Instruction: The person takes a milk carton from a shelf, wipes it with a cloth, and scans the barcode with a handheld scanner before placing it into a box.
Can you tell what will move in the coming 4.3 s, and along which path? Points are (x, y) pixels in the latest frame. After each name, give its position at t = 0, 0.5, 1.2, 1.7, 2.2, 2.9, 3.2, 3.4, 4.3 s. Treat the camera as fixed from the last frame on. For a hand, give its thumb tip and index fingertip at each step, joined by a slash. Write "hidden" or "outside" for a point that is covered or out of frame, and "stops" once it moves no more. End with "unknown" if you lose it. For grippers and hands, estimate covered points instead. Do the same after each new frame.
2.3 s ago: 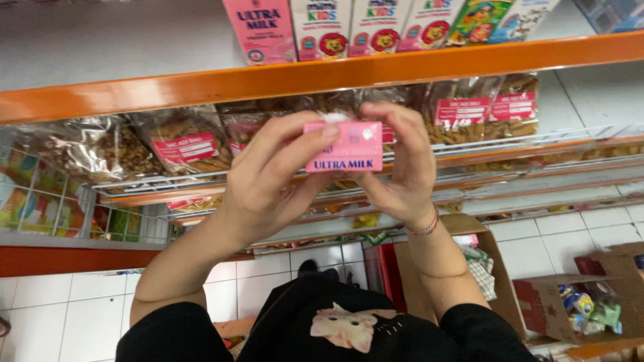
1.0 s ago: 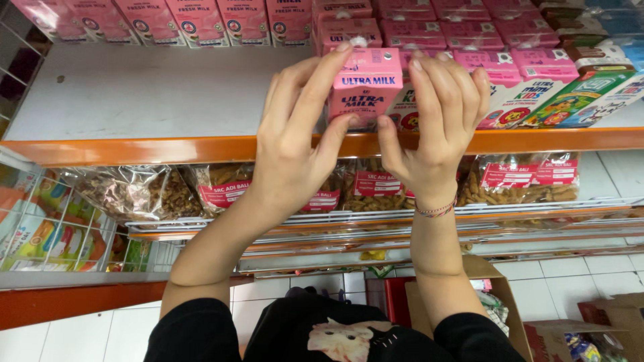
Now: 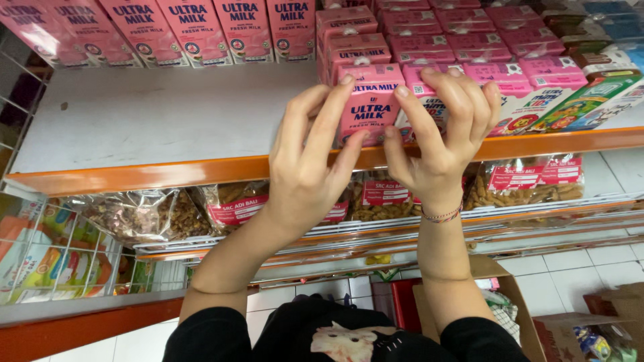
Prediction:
pink Ultra Milk carton: hidden hidden hidden (498, 288) (498, 288) (495, 291) (544, 298) (552, 318) outside
left hand: (362, 129)/(344, 88) (370, 153)/(365, 142) (564, 310)/(590, 306) (530, 335)/(541, 328) (483, 287)/(486, 281) (483, 285)/(485, 283) (522, 302)/(534, 293) (539, 325)/(543, 312) (464, 329)/(476, 320)
right hand: (390, 120)/(401, 91) (396, 148)/(416, 125) (604, 325)/(634, 319) outside (540, 353)/(546, 344) (535, 347)/(540, 339) (528, 337)/(543, 327) (514, 330)/(555, 324) outside

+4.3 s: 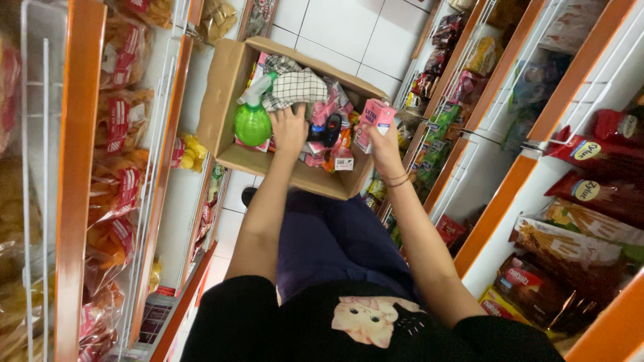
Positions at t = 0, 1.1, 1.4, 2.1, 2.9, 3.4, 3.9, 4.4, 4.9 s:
pink Ultra Milk carton: (373, 124) hidden hidden (468, 242) (464, 224) (434, 254) (433, 214) (456, 191) (470, 157)
olive green cloth: hidden (337, 133) (327, 112) (326, 140) (346, 143) (321, 90) (370, 129) (351, 156) (360, 140)
left hand: (304, 123)/(302, 103) (356, 218)/(367, 169) (334, 201)/(354, 178) (327, 212)/(346, 182) (364, 256)/(366, 248) (303, 170)/(312, 142) (400, 228)/(423, 176) (373, 206)/(378, 169) (355, 160)/(355, 144)
right hand: (364, 127)/(370, 103) (367, 139)/(331, 108) (371, 143)/(337, 108) (502, 212)/(446, 147) (440, 214)/(492, 170) (465, 244)/(428, 195) (383, 223)/(404, 146) (461, 223)/(431, 117) (422, 163)/(508, 116)

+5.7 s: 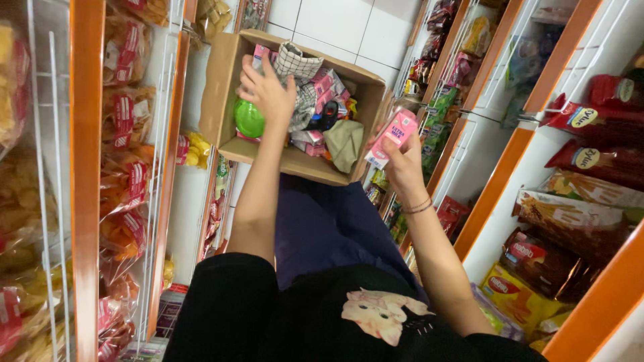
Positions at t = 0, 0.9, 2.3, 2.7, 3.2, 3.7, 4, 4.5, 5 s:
pink Ultra Milk carton: (392, 139) hidden (380, 161) (410, 132) (453, 91) (414, 106) (401, 115) (392, 124) (392, 127)
checkered cloth: (298, 75) (357, 154) (285, 161) (479, 286) (422, 234) (323, 126) (306, 83) (293, 79) (275, 76)
left hand: (292, 81)/(265, 55) (290, 85)/(267, 35) (298, 153)/(275, 104) (390, 195)/(406, 137) (384, 202)/(384, 177) (331, 131)/(321, 111) (312, 103)/(291, 74) (311, 117)/(311, 96) (312, 133)/(317, 111)
right hand: (383, 137)/(387, 122) (372, 110)/(345, 95) (426, 157)/(364, 95) (386, 136)/(366, 108) (499, 125)/(407, 76) (365, 122)/(441, 86) (378, 125)/(421, 91) (378, 132)/(407, 107) (381, 133)/(406, 111)

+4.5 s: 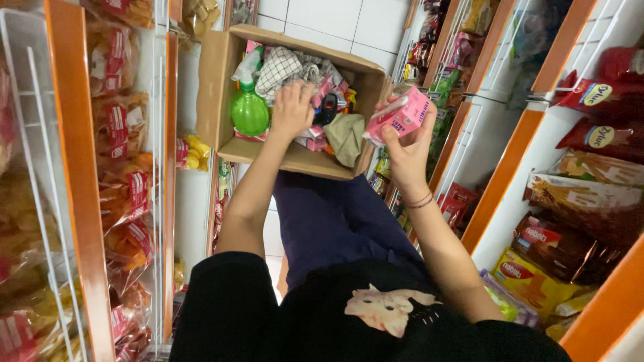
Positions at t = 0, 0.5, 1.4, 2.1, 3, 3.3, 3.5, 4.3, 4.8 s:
pink Ultra Milk carton: (396, 116) (397, 119) (412, 91) (414, 109) (286, 191) outside outside hidden hidden
checkered cloth: (290, 73) (266, 65) stops
black handheld barcode scanner: (326, 109) (328, 108) (376, 205) (299, 82) hidden hidden hidden (273, 92) (273, 92)
left hand: (311, 110)/(309, 89) (313, 127)/(317, 103) (371, 234)/(364, 195) (287, 112)/(280, 76) (284, 255)/(234, 219) outside outside unknown
right hand: (383, 126)/(411, 97) (385, 126)/(411, 101) (414, 87)/(428, 52) (413, 105)/(428, 79) (294, 213)/(316, 108) outside/(22, 357) outside unknown

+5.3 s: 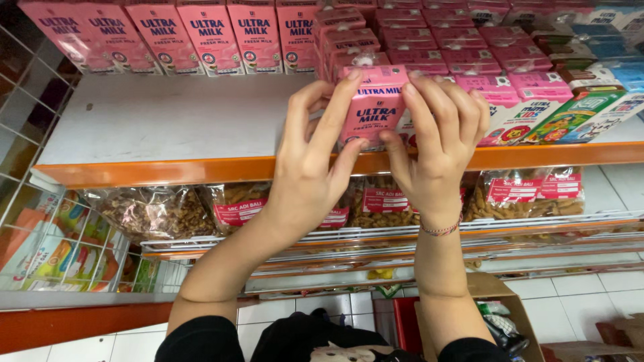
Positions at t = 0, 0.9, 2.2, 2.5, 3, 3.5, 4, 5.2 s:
pink Ultra Milk carton: hidden hidden hidden hidden (477, 361) (477, 361) outside (537, 292)
left hand: (361, 141)/(351, 86) (354, 144)/(350, 97) (509, 303)/(522, 290) (536, 350)/(548, 345) outside/(476, 360) outside/(470, 354) outside/(516, 361) (536, 322)/(570, 286)
right hand: (377, 124)/(408, 86) (374, 135)/(398, 97) (523, 292)/(550, 285) outside outside outside outside (516, 313)/(565, 285)

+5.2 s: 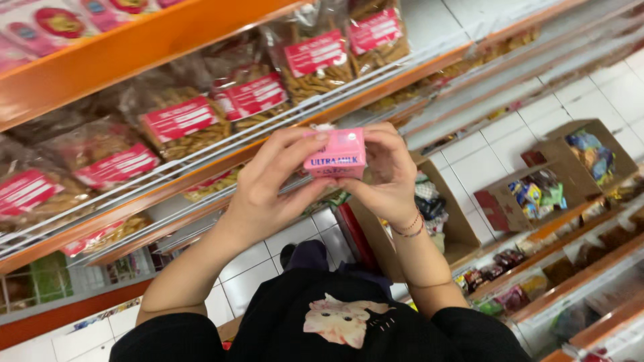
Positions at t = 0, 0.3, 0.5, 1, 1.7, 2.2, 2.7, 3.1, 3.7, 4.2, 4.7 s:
pink Ultra Milk carton: (335, 154) (187, 153) outside outside outside outside outside hidden hidden hidden hidden
pink Ultra Milk carton: hidden hidden hidden hidden hidden hidden hidden hidden hidden (396, 245) (416, 243)
left hand: (331, 185)/(318, 136) (189, 178)/(121, 146) outside outside outside outside (98, 155)/(44, 163) (319, 174)/(311, 165) (428, 227)/(431, 222) (395, 254)/(399, 235) (420, 250)/(413, 235)
right hand: (336, 182)/(361, 136) (225, 186)/(215, 124) (130, 133)/(87, 85) (13, 58)/outside outside (1, 54)/outside (134, 97)/(113, 79) (347, 155)/(357, 137) (469, 241)/(480, 234) (447, 251)/(455, 243) (423, 251)/(439, 230)

